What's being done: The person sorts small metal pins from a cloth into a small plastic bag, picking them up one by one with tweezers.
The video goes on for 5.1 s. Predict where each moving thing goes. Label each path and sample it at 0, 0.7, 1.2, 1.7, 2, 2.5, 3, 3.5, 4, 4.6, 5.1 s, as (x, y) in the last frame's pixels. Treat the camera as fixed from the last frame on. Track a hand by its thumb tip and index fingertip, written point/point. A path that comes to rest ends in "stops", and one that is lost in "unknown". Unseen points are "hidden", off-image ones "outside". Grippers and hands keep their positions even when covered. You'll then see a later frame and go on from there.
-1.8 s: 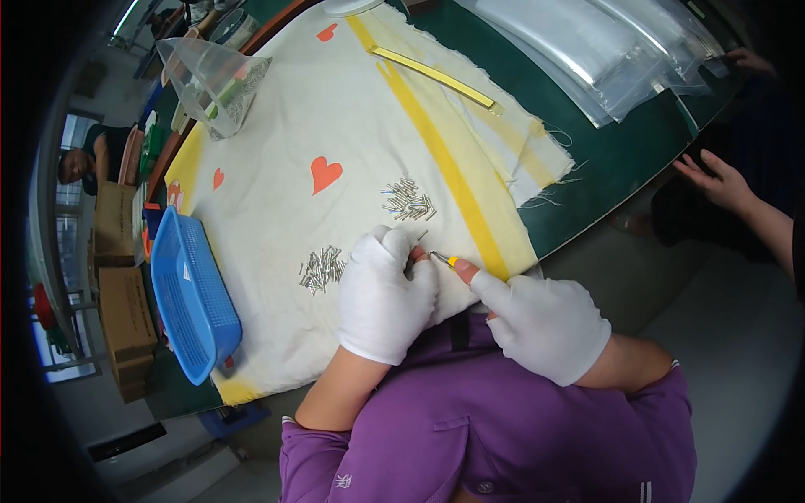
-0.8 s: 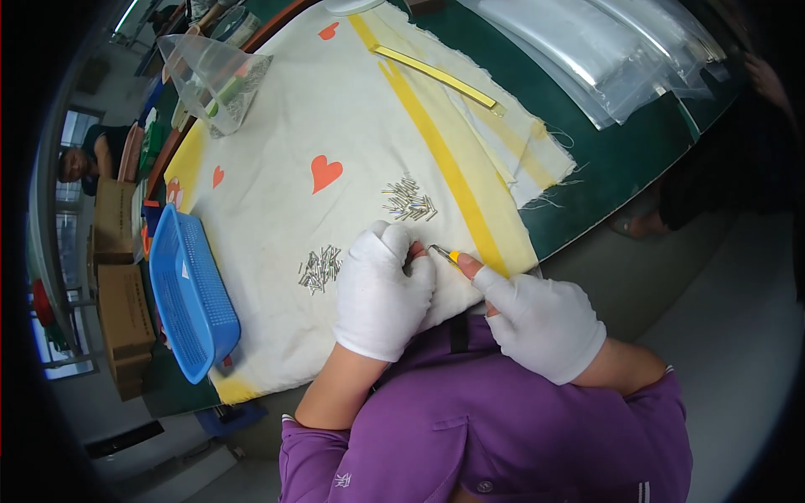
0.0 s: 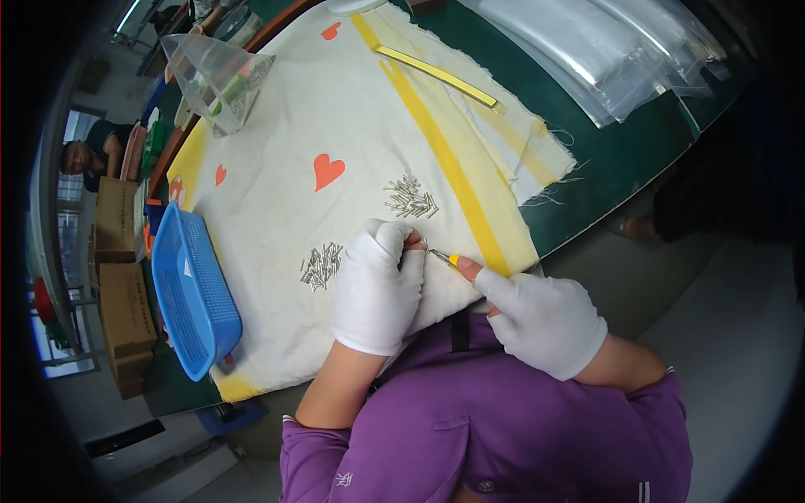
left hand: (416, 248)/(411, 240) (416, 253)/(409, 251) (416, 253)/(410, 251) (391, 230)/(385, 221) (393, 223)/(387, 219) (417, 258)/(410, 255) (419, 259)/(411, 257) (416, 256)/(409, 253) (369, 250)/(361, 245) (413, 258)/(406, 256) (417, 259)/(407, 258)
right hand: (500, 306)/(464, 263) (497, 301)/(462, 256) (494, 304)/(461, 259) (508, 298)/(474, 254) (508, 293)/(476, 254) (500, 305)/(465, 260) (497, 312)/(467, 260) (493, 306)/(463, 260) (509, 298)/(478, 252) (497, 302)/(468, 255) (496, 306)/(460, 260)

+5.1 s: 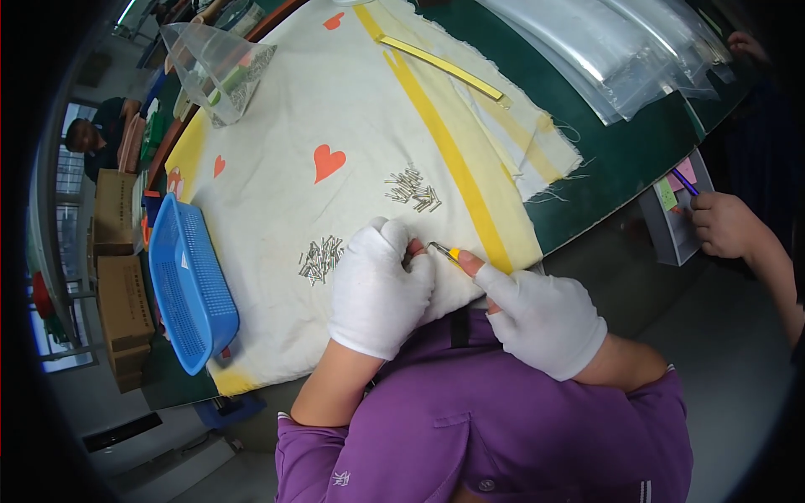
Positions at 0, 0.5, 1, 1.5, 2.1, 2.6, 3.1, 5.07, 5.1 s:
yellow and black utility knife: (457, 254) (457, 255) (461, 251) (459, 252) (474, 245) (466, 254) (469, 248) (452, 256) (453, 255)
small metal pin: (425, 246) (428, 248) (428, 244) (428, 245) (355, 250) hidden hidden hidden hidden
left hand: (418, 253)/(408, 252) (417, 251)/(408, 249) (419, 249)/(410, 247) (420, 249)/(411, 250) (347, 259)/(342, 253) (387, 200)/(380, 191) (390, 219)/(381, 217) (413, 253)/(406, 253) (412, 253)/(405, 253)
right hand: (498, 303)/(462, 256) (501, 304)/(463, 255) (496, 302)/(468, 254) (495, 303)/(465, 255) (508, 294)/(482, 244) (509, 297)/(476, 256) (508, 295)/(478, 253) (495, 308)/(458, 260) (495, 307)/(459, 260)

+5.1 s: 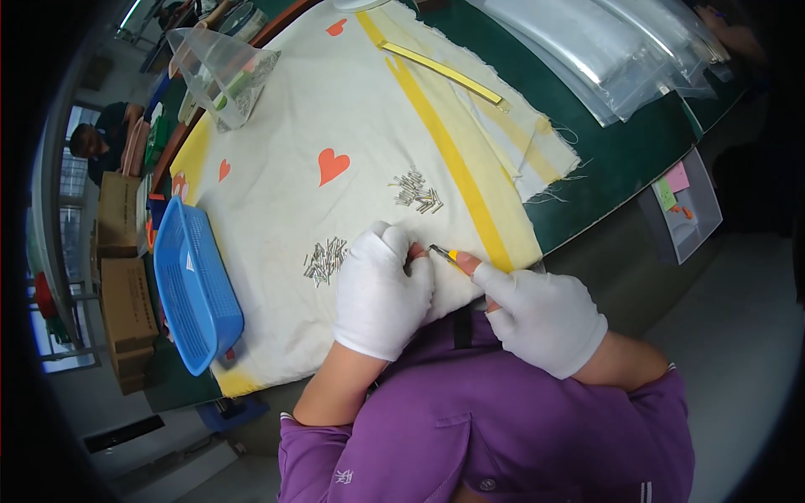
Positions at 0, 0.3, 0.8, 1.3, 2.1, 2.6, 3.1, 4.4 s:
small metal pin: (426, 250) (362, 249) hidden hidden hidden hidden hidden hidden
left hand: (416, 255)/(409, 254) (358, 256)/(352, 253) (396, 218)/(391, 212) (413, 255)/(407, 250) (415, 248)/(408, 243) (418, 252)/(410, 248) stops
right hand: (497, 307)/(461, 260) (508, 293)/(477, 253) (499, 296)/(474, 248) (496, 303)/(461, 255) stops

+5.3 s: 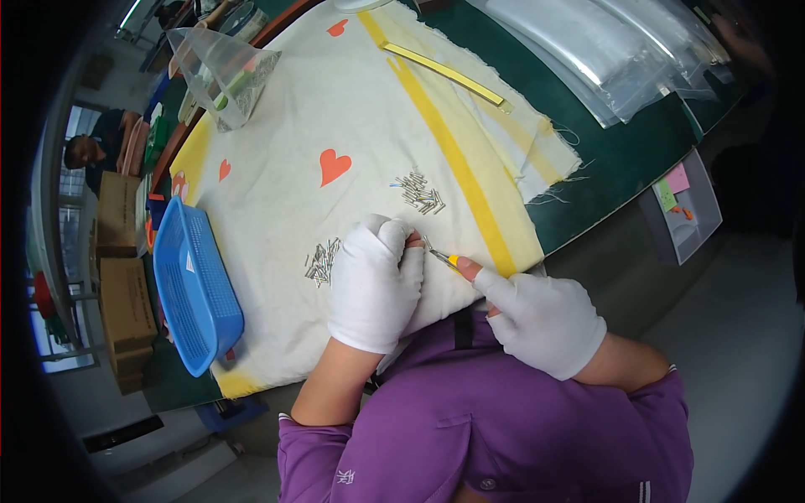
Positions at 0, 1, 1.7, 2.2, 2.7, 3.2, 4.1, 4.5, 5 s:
yellow and black utility knife: (455, 262) (457, 254) (517, 132) (519, 115) (520, 118) (515, 127) (467, 257) (456, 265) (453, 264)
left hand: (417, 247)/(409, 239) (418, 249)/(412, 248) (387, 238)/(374, 230) (354, 208)/(345, 212) (331, 208)/(327, 209) (372, 200)/(369, 192) (416, 255)/(411, 246) (414, 265)/(409, 258) (413, 260)/(410, 256)
right hand: (499, 308)/(462, 262) (499, 303)/(468, 260) (526, 158)/(512, 108) (531, 145)/(518, 97) (525, 144)/(514, 97) (524, 155)/(515, 106) (507, 297)/(470, 254) (497, 313)/(459, 262) (496, 314)/(457, 262)

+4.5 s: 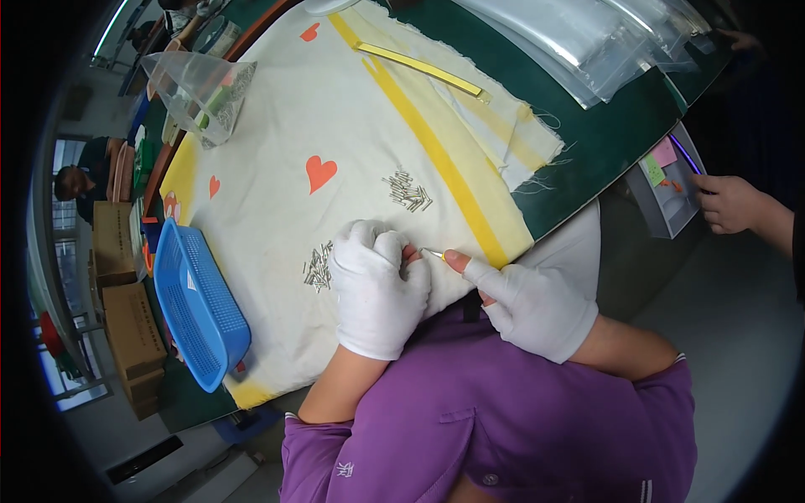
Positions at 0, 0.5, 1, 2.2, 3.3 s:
yellow and black utility knife: (448, 257) (445, 256) (444, 258) (447, 251) (480, 200)
left hand: (407, 261)/(402, 255) (406, 256)/(402, 253) (401, 247)/(396, 242) (406, 253)/(403, 249) (406, 284)/(394, 266)
right hand: (493, 300)/(450, 254) (492, 301)/(448, 254) (493, 299)/(450, 253) (493, 297)/(453, 247) (509, 237)/(479, 183)

